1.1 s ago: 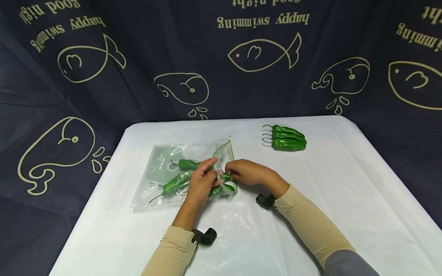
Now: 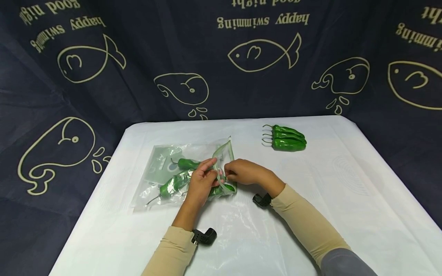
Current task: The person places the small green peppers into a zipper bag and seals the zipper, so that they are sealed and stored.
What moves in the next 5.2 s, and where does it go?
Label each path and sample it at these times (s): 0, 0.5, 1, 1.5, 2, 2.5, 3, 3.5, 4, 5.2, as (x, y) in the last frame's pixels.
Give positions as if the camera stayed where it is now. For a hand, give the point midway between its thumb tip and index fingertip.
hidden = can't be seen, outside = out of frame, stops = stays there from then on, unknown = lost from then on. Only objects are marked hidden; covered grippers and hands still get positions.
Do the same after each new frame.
green pepper: (288, 145) (288, 145) (286, 145) (286, 145) (286, 144) (285, 145) (285, 146) (282, 147) (278, 150) (266, 153)
right hand: (229, 179) (247, 160) (286, 147) (290, 147) (290, 146) (289, 146) (289, 147) (287, 148) (283, 150) (271, 155)

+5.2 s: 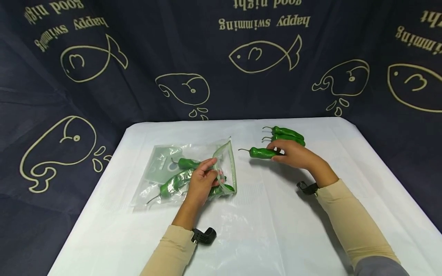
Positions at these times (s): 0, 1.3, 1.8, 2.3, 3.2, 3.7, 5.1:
green pepper: (266, 153) (252, 168) (247, 175) (242, 178) (236, 176) (233, 177) (230, 177)
right hand: (271, 156) (257, 171) (251, 178) (246, 179) (238, 177) stops

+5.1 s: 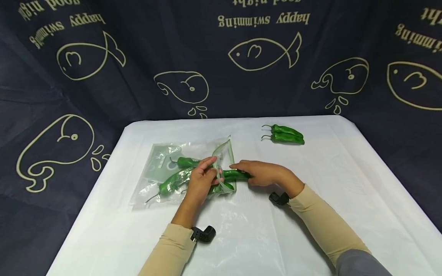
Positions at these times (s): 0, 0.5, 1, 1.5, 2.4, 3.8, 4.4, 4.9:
right hand: (240, 175) (240, 175) (239, 176) (239, 176) (237, 174) (235, 174) (232, 175) (231, 176)

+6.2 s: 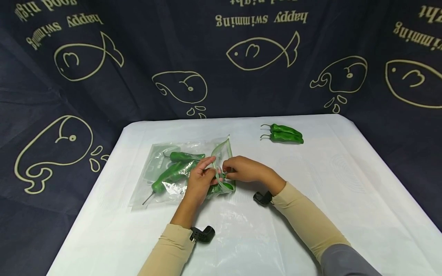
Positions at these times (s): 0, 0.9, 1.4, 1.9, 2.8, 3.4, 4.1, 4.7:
right hand: (227, 177) (242, 160) (271, 143) (286, 137) stops

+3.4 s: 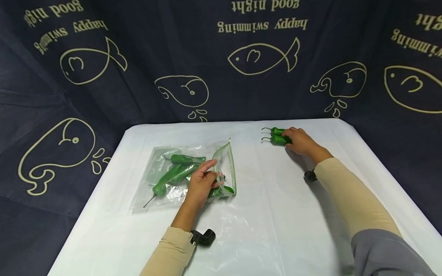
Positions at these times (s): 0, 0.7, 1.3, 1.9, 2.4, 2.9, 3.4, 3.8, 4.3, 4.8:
green pepper: (285, 140) (284, 140) (284, 141) (281, 144) (275, 151) (266, 158) (257, 166) (250, 173) (243, 177) (238, 179)
right hand: (286, 140) (286, 140) (285, 141) (283, 144) (275, 150) (267, 158) (258, 168) (251, 174) (243, 179) (239, 181)

